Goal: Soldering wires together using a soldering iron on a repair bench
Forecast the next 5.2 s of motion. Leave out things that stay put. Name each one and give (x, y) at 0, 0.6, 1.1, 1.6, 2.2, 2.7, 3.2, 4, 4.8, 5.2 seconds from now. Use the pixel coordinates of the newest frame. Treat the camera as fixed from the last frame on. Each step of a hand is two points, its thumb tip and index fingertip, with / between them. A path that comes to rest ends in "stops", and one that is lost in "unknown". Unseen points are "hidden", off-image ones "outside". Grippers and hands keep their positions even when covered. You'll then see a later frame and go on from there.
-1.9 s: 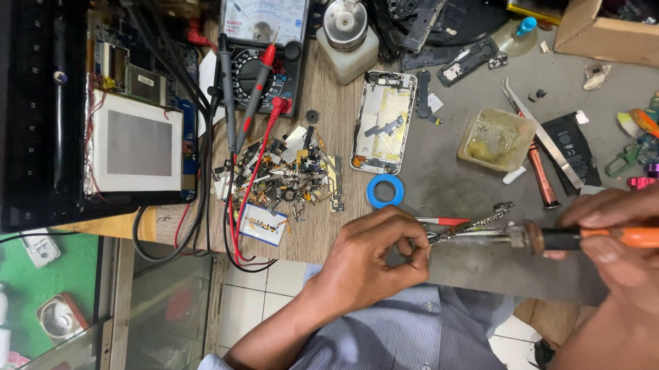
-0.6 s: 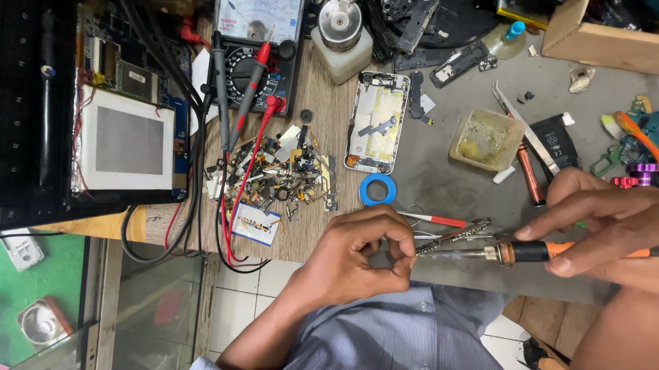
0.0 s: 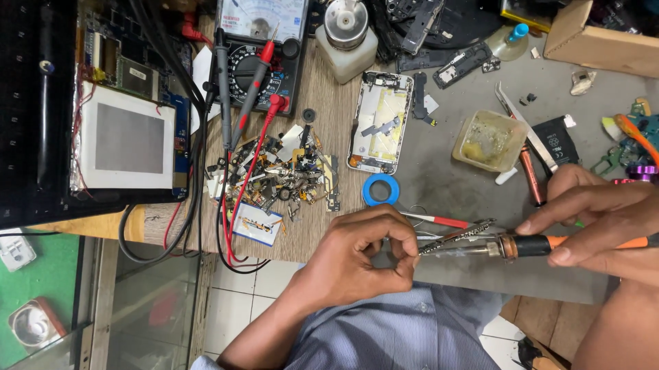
orange and black soldering iron: (533, 246) (534, 242) (529, 237) (528, 236) (527, 235) (526, 235) (527, 235) (534, 236) (530, 235) (526, 235)
right hand: (559, 264)/(550, 260) (568, 259)/(554, 253) (552, 253)/(544, 239) (552, 255)/(542, 237) (550, 253)/(543, 236) (551, 252)/(539, 236) (549, 253)/(542, 237) (556, 250)/(550, 238) (551, 248)/(543, 235) (547, 252)/(540, 234)

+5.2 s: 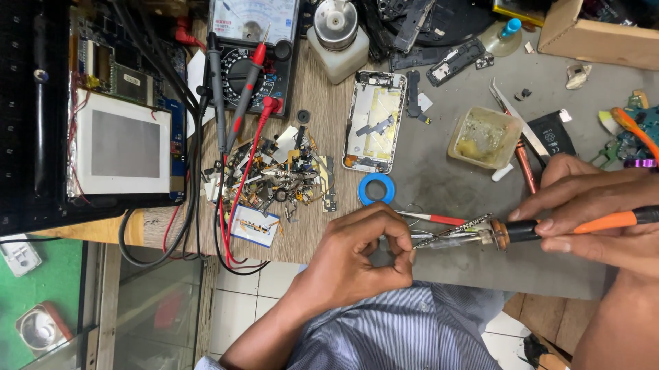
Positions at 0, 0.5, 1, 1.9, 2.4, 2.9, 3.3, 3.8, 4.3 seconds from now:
orange and black soldering iron: (522, 231) (614, 190) (631, 170) outside outside (586, 158) (571, 158) (574, 156) (568, 163)
narrow phone circuit board: (453, 230) (458, 231) (472, 229) (563, 206) (539, 206) (505, 211) (494, 211) (500, 210) (503, 221)
tweezers with red grip: (439, 218) (439, 218) (439, 218) (396, 211) (372, 207) (391, 215) (385, 206) (390, 204) (400, 220)
left hand: (403, 258)/(407, 256) (407, 254)/(409, 254) (426, 246)/(411, 260) (457, 236)/(469, 222) (390, 229)/(372, 209) (409, 231)/(378, 206) (405, 217)/(380, 199) (413, 213)/(391, 196) (424, 232)/(408, 218)
right hand: (543, 249)/(536, 230) (620, 204)/(605, 182) outside (575, 218)/outside (567, 219)/(645, 196) (528, 220)/(555, 200) (520, 221)/(515, 215) (522, 219)/(517, 217) (541, 237)/(530, 212)

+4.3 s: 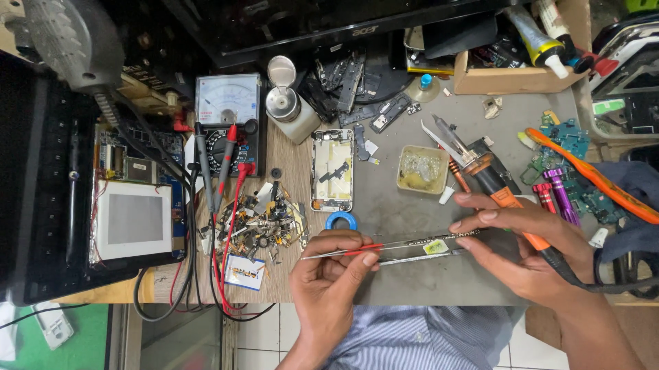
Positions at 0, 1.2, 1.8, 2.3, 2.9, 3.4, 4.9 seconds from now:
orange and black soldering iron: (491, 181) (461, 205) (483, 211) (480, 203) (478, 202) (480, 204) (522, 254)
narrow phone circuit board: (443, 238) (430, 248) (440, 248) stops
tweezers with red grip: (360, 250) (363, 257) (358, 259) (357, 260) stops
left hand: (373, 257)/(357, 246) (375, 266)/(364, 256) (369, 268)/(357, 259) (369, 271)/(356, 258) (364, 268)/(350, 258) (362, 270)/(347, 264) (363, 270)/(353, 265)
right hand: (486, 248)/(471, 227) (469, 274)/(455, 243) (484, 264)/(461, 240) (470, 248)/(468, 242) (465, 243)/(471, 243) (480, 259)/(453, 240) (537, 251)/(527, 244)

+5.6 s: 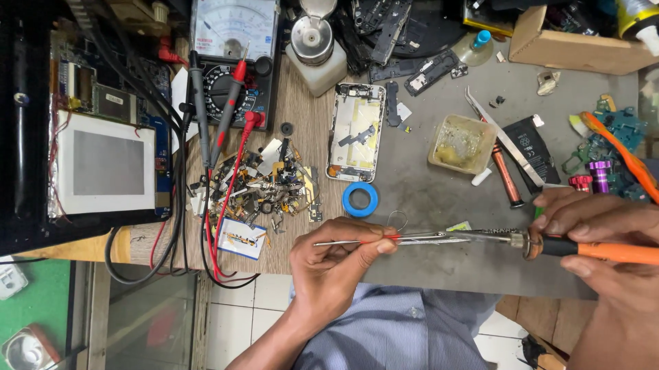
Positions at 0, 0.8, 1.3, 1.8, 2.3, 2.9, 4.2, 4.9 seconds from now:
orange and black soldering iron: (559, 247) (555, 245) (555, 244) (553, 237) (551, 235) (551, 236) (547, 230) (552, 231)
narrow phone circuit board: (482, 232) (482, 231) (482, 232) (481, 231) (480, 227) (480, 226) (473, 219) (476, 217)
right hand: (567, 260)/(580, 237) (559, 259)/(572, 241) (563, 257)/(573, 237) (568, 239)/(570, 225) (566, 236)/(566, 224) (567, 240)/(566, 224) (570, 212)/(570, 226) (578, 214)/(574, 226)

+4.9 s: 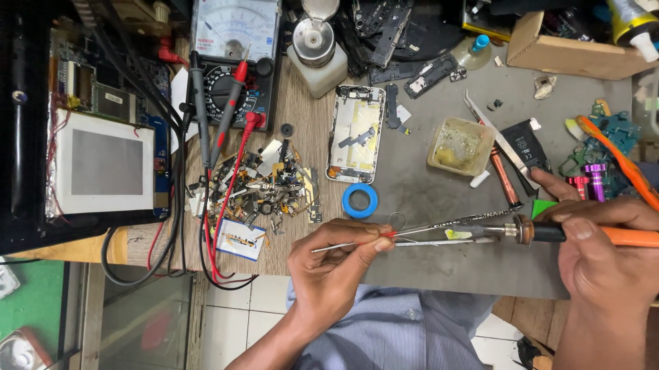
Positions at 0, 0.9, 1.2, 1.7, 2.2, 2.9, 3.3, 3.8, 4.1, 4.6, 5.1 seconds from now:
orange and black soldering iron: (549, 231) (543, 228) (544, 227) (540, 230) (539, 235) (543, 236) (543, 237) (544, 238) (545, 242) (544, 248) (542, 249)
right hand: (574, 215)/(571, 227) (561, 217)/(566, 222) (562, 215)/(565, 218) (563, 217)/(559, 223) (562, 222)/(564, 231) (568, 219)/(562, 231) (568, 223)/(559, 234) (559, 236)/(562, 230) (553, 256)/(565, 234) (555, 252)/(565, 238) (555, 247)/(558, 241)

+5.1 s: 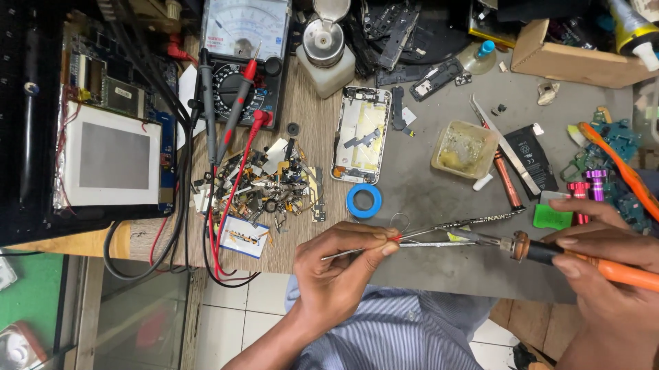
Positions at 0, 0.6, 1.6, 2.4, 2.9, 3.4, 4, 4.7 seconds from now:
orange and black soldering iron: (545, 253) (540, 243) (551, 251) (543, 235) (536, 237) stops
narrow phone circuit board: (480, 219) (480, 218) (477, 214) (465, 215) stops
right hand: (557, 251)/(561, 245) (556, 232)/(540, 243) (583, 243)/(573, 241) (557, 228)/(557, 226) (552, 235)/(551, 228) (545, 232)/(544, 234) (545, 215)/(540, 233) (545, 218)/(539, 222)

